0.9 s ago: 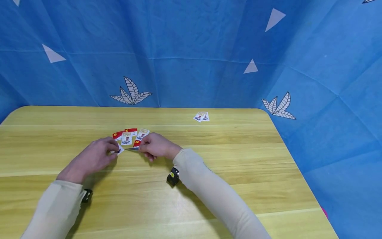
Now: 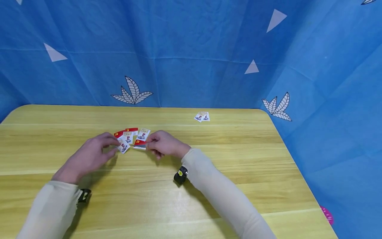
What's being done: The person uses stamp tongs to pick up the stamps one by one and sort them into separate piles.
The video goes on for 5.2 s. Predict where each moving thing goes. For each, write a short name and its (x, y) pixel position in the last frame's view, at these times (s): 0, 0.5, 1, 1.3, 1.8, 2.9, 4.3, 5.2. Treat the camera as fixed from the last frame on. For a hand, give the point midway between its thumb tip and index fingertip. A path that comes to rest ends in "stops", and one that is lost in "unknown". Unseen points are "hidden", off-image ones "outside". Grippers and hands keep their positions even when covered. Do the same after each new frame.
metal stamp tongs: (140, 145) (156, 139) (170, 136) (171, 136) (181, 134) (204, 128) (223, 124) (225, 123)
white illustrated stamp: (124, 147) (138, 138) (153, 133) (155, 133) (165, 130) (188, 123) (209, 117) (210, 120)
left hand: (121, 148) (124, 144) (130, 140) (131, 142) stops
right hand: (150, 148) (165, 142) (178, 138) (180, 138) (190, 136) (211, 132) (228, 128) (230, 128)

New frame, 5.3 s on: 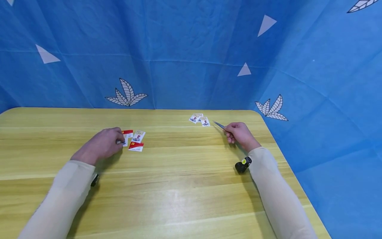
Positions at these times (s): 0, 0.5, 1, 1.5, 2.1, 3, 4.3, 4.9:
metal stamp tongs: (220, 125) (217, 127) (200, 128) (185, 131) (158, 136) (138, 145) stops
right hand: (225, 130) (221, 131) (207, 133) (193, 135) (167, 140) (147, 148) stops

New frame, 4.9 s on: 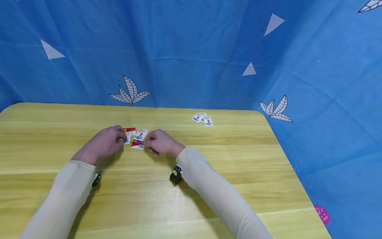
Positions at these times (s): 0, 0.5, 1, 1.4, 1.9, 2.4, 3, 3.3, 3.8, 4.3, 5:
metal stamp tongs: (139, 143) (139, 141) (143, 137) (154, 132) (170, 127) (183, 125) (195, 125) (202, 124) (214, 121) (219, 120) (219, 122)
white illustrated stamp: (128, 137) (126, 136) (130, 132) (141, 126) (155, 121) (170, 118) (182, 118) (189, 116) (202, 112) (208, 112) (208, 116)
left hand: (128, 141) (126, 138) (120, 136) (125, 137) stops
right hand: (148, 146) (148, 144) (153, 141) (164, 136) (178, 131) (190, 129) (202, 130) (209, 129) (219, 125) (223, 124) (225, 126)

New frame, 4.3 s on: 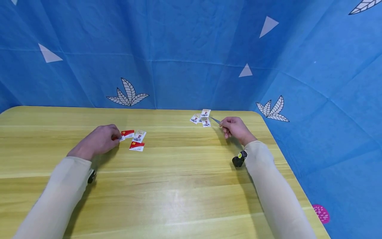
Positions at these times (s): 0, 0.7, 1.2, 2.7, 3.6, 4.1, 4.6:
metal stamp tongs: (217, 121) (217, 123) (220, 122) (194, 125) (174, 126) (159, 130) (149, 132)
right hand: (221, 125) (222, 126) (224, 127) (201, 131) (181, 131) (168, 134) (158, 136)

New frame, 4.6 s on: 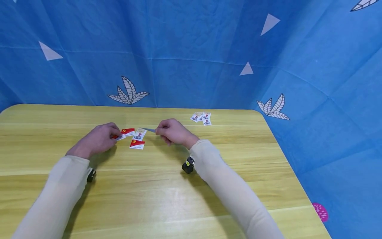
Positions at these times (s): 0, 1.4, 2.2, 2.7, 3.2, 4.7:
metal stamp tongs: (150, 130) (135, 137) (133, 138) (133, 137) (132, 137) (189, 117)
red and white stamp: (119, 137) (120, 136) (119, 137) (119, 137) (119, 137) (173, 112)
left hand: (122, 139) (122, 138) (123, 139) (122, 138) (121, 137) (133, 135)
right hand: (159, 134) (144, 139) (143, 140) (143, 139) (143, 139) (196, 121)

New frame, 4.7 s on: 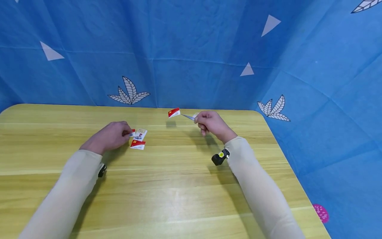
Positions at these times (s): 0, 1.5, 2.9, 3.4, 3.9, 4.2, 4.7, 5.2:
metal stamp tongs: (189, 118) (233, 132) (263, 136) (264, 138) (263, 137) (251, 134) (231, 132) (208, 131)
red and white stamp: (174, 113) (217, 125) (249, 128) stops
right hand: (197, 122) (240, 136) (268, 140) (269, 142) (266, 141) (256, 138) (236, 137) (215, 134)

